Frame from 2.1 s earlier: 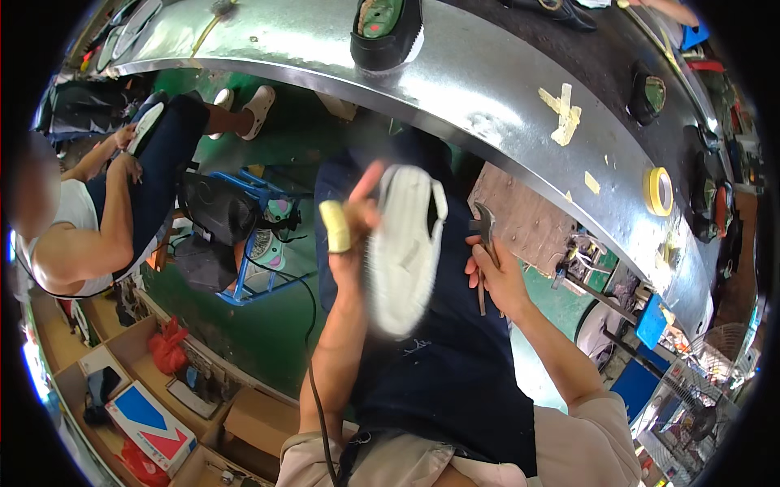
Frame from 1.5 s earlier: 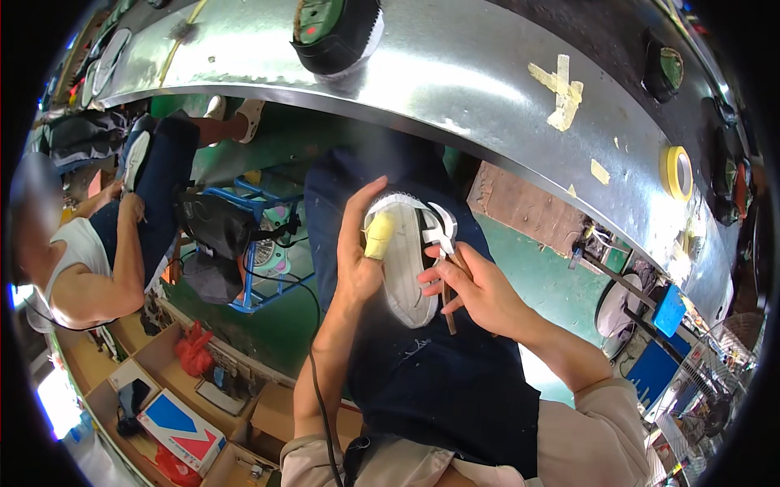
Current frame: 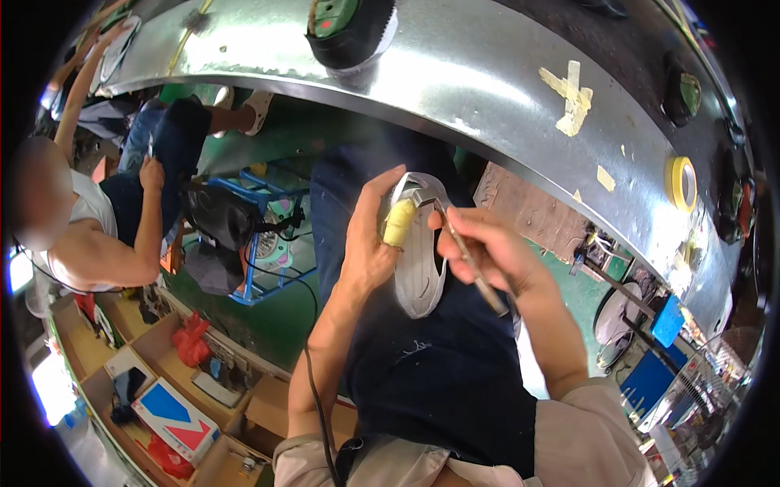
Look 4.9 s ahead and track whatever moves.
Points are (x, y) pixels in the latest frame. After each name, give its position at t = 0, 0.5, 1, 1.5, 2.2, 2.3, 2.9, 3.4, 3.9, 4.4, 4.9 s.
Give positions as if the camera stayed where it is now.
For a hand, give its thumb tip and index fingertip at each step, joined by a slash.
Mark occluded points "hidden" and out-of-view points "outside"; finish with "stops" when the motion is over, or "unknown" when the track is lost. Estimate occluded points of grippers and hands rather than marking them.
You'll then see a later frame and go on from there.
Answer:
metal lasting pliers: (453, 237) (429, 233) (435, 250) (438, 249) (416, 282) (424, 283) (428, 282) (444, 280) (429, 232) (406, 219) (408, 223)
black shoe on green last: (417, 246) (408, 255) (408, 255) (410, 250) (418, 255) (424, 251) (406, 248) (411, 242) (405, 244) (403, 247) (399, 247)
left hand: (410, 208)/(400, 174) (394, 218)/(381, 186) (392, 208)/(391, 176) (390, 230)/(381, 193) (406, 232)/(398, 194) (402, 235)/(398, 201) (391, 254)/(410, 252) (400, 276)/(384, 246) (373, 244)/(364, 220) (374, 236)/(365, 198) (384, 233)/(359, 190)
right hand: (456, 209)/(429, 227) (425, 244)/(441, 244) (437, 268)/(453, 261) (456, 261)/(463, 253) (446, 294)/(444, 287) (458, 285)/(458, 279) (429, 298)/(434, 298) (449, 306)/(470, 301) (432, 252)/(450, 241) (416, 238)/(430, 227) (405, 238)/(422, 228)

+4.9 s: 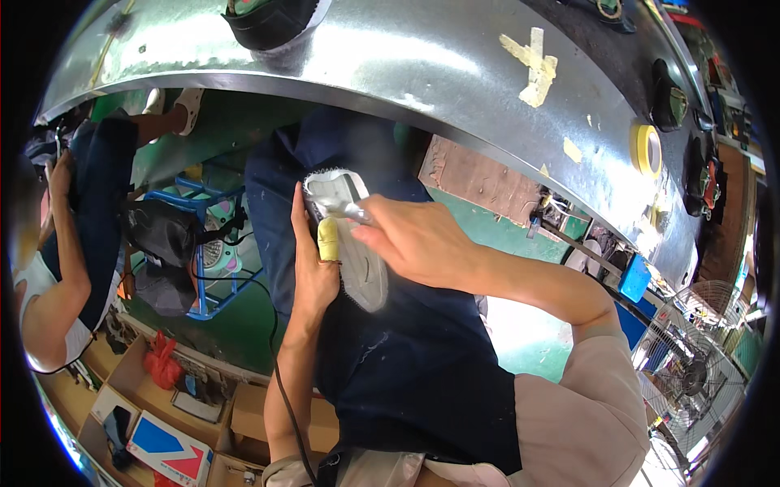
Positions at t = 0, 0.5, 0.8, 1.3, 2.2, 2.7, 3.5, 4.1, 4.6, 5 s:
metal lasting pliers: (360, 217) (447, 292) (421, 232) (385, 240) (379, 282) (396, 258) (387, 246) (471, 51) (486, 45) (486, 45)
black shoe on green last: (351, 241) (393, 262) (368, 228) (370, 228) (355, 225) (367, 225) (362, 233) (359, 228) (479, 141) (666, 117)
left hand: (333, 228)/(301, 184) (358, 329)/(306, 262) (311, 214)/(336, 201) (327, 227)/(324, 194) (344, 235)/(313, 203) (391, 271)/(315, 217) (339, 218)/(325, 194) (319, 223)/(323, 204) (424, 188)/(395, 109) (269, 46)/(192, 27)
right hand: (358, 234)/(375, 219) (425, 238)/(406, 262) (417, 235)/(403, 231) (408, 254)/(410, 241) (397, 299)/(406, 279) (402, 278)/(418, 261) (382, 251)/(387, 258) (484, 86)/(493, 55) (491, 247)/(495, 170) (668, 105)/(662, 112)

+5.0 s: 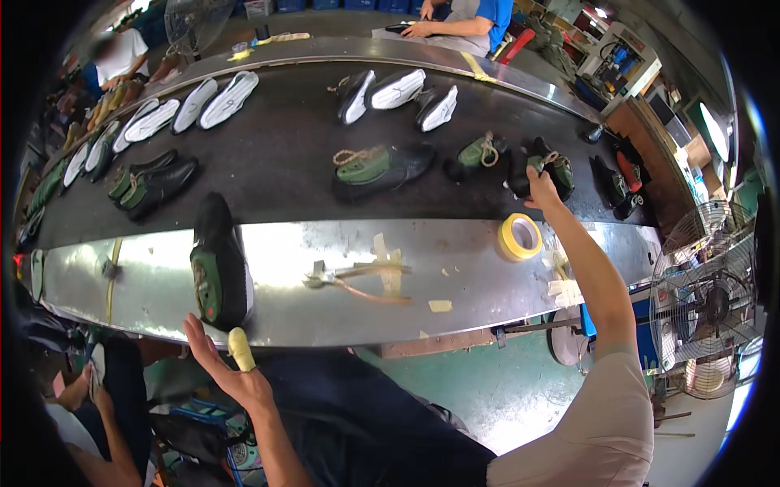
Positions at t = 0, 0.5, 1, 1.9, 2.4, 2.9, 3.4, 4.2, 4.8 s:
metal lasting pliers: (351, 280) (351, 280) (351, 280) (351, 280) (351, 280) (351, 280) (351, 280) (342, 423) (350, 425)
black shoe on green last: (221, 262) (206, 280) (207, 275) (205, 268) (201, 290) (213, 314) stops
black shoe on green last: (353, 96) (353, 96) (306, 134) (257, 272) stops
black shoe on green last: (397, 89) (397, 89) (397, 89) (441, 87) (323, 153) (349, 473) (334, 432) (333, 423) (338, 422)
left hand: (234, 335)/(186, 321) (222, 296)/(177, 299) (231, 302)/(183, 306) (235, 323)/(200, 316) (236, 322)/(197, 317) (291, 461)/(338, 437) (297, 423)/(330, 399) (310, 407)/(292, 375) (318, 399)/(300, 378)
right hand: (530, 168)/(532, 175) (390, 107)/(409, 118) (341, 98)/(350, 102) (443, 99)/(459, 84) (394, 150)/(379, 110) (332, 450)/(309, 429) (361, 450)/(353, 439) (359, 411)/(360, 414) (362, 403)/(352, 418)

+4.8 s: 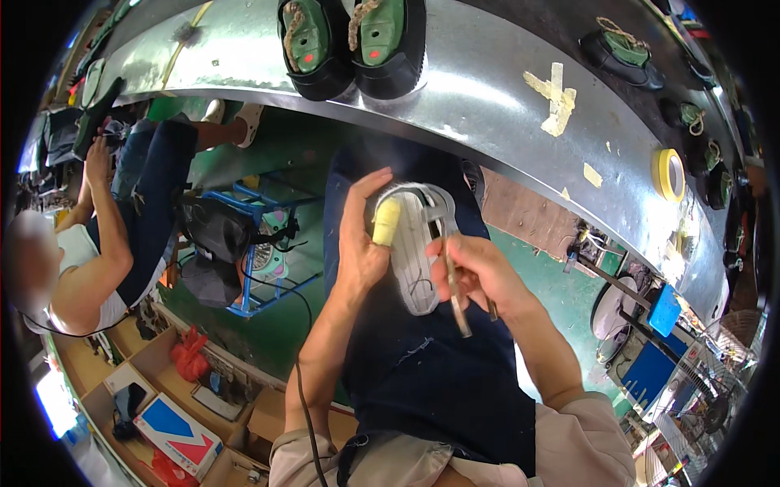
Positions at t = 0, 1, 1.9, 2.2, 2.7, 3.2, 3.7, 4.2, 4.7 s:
metal lasting pliers: (448, 256) (441, 205) (421, 277) (428, 247) (428, 262) (446, 278) (434, 273) (473, 235) (434, 271)
black shoe on green last: (414, 248) (420, 246) (414, 253) (419, 251) (413, 246) (415, 250) (419, 250) (433, 279) (413, 245)
left hand: (398, 211)/(388, 177) (400, 200)/(407, 175) (387, 240)/(382, 207) (385, 238)/(377, 205) (398, 245)/(370, 199) (412, 252)/(378, 195) (417, 283)/(390, 249) (393, 267)/(372, 220) (374, 234)/(385, 211)
right hand: (454, 238)/(425, 253) (437, 221)/(449, 215) (467, 287)/(462, 277) (461, 265)/(461, 258) (426, 278)/(435, 285) (448, 292)/(463, 285) (447, 287)/(459, 275) (464, 252)/(456, 243) (429, 286)/(421, 286)

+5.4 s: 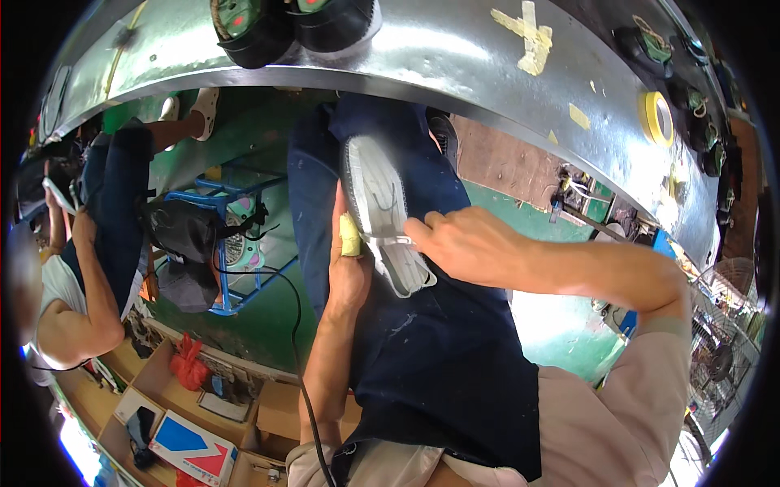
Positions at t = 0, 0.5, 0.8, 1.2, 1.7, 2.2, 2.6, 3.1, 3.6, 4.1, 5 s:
metal lasting pliers: (402, 240) (420, 226) (422, 262) (404, 232) (400, 218) (450, 192) (459, 201) (442, 211) (643, 85) (489, 150) (466, 174)
black shoe on green last: (334, 22) (334, 22) (334, 22) (334, 22) (334, 22) (334, 22) (334, 22) (334, 22) outside (384, 6) (380, 231)
black shoe on green last: (384, 217) (376, 213) (384, 208) (386, 205) (386, 208) (402, 208) (364, 234) (394, 206) (622, 7) (637, 13) (637, 13)
left hand: (347, 217)/(344, 182) (364, 224)/(344, 195) (370, 227)/(357, 191) (416, 247)/(337, 193) (353, 196)/(369, 177) (404, 187)/(374, 164) (319, 210)/(370, 189) (376, 208)/(361, 176) (393, 30)/outside (418, 110)/(353, 48) (304, 167)/(312, 137)
right hand: (429, 247)/(434, 238) (428, 246)/(441, 248) (437, 274)/(452, 277) (414, 249)/(426, 230) (401, 231)/(423, 229) (443, 213)/(446, 214) (451, 216)/(451, 215) (425, 301)/(443, 242) (631, 21)/(620, 43) (488, 131)/(477, 77) (447, 188)/(445, 185)

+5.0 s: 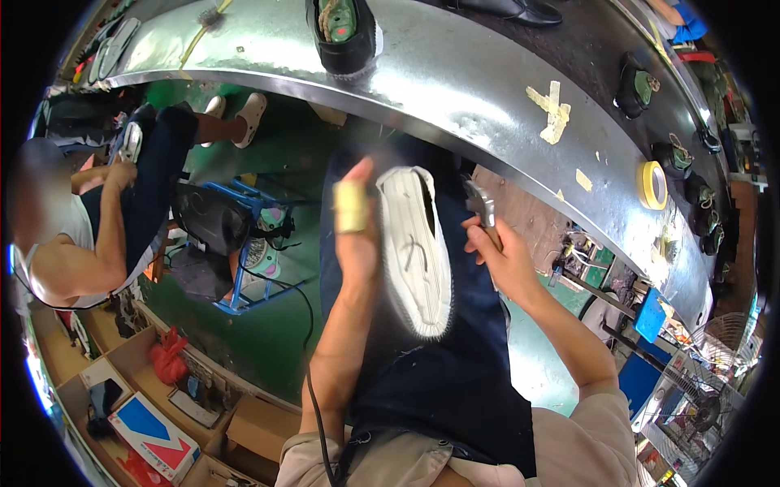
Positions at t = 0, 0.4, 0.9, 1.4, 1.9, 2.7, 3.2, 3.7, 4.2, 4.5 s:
metal lasting pliers: (486, 219) (436, 173) (405, 184) (444, 229) (435, 240) (419, 255) (440, 213) (421, 284) (426, 271) (444, 261)
black shoe on green last: (412, 252) (410, 245) (409, 245) (408, 244) (420, 252) (420, 252) (412, 249) (422, 254) (423, 251) (428, 249)
left hand: (357, 186)/(365, 165) (372, 214)/(380, 181) (369, 206)/(376, 181) (389, 218)/(383, 183) (403, 225)/(397, 192) (400, 211)/(413, 188) (389, 227)/(376, 191) (389, 241)/(397, 202) (400, 249)/(388, 213) (413, 252)/(388, 203)
right hand: (470, 229)/(467, 227) (421, 191)/(434, 174) (409, 189)/(416, 179) (439, 233)/(428, 232) (433, 255)/(446, 250) (422, 275)/(430, 269) (441, 238)/(448, 234) (456, 290)/(453, 281) (428, 284)/(441, 280) (443, 281)/(450, 273)

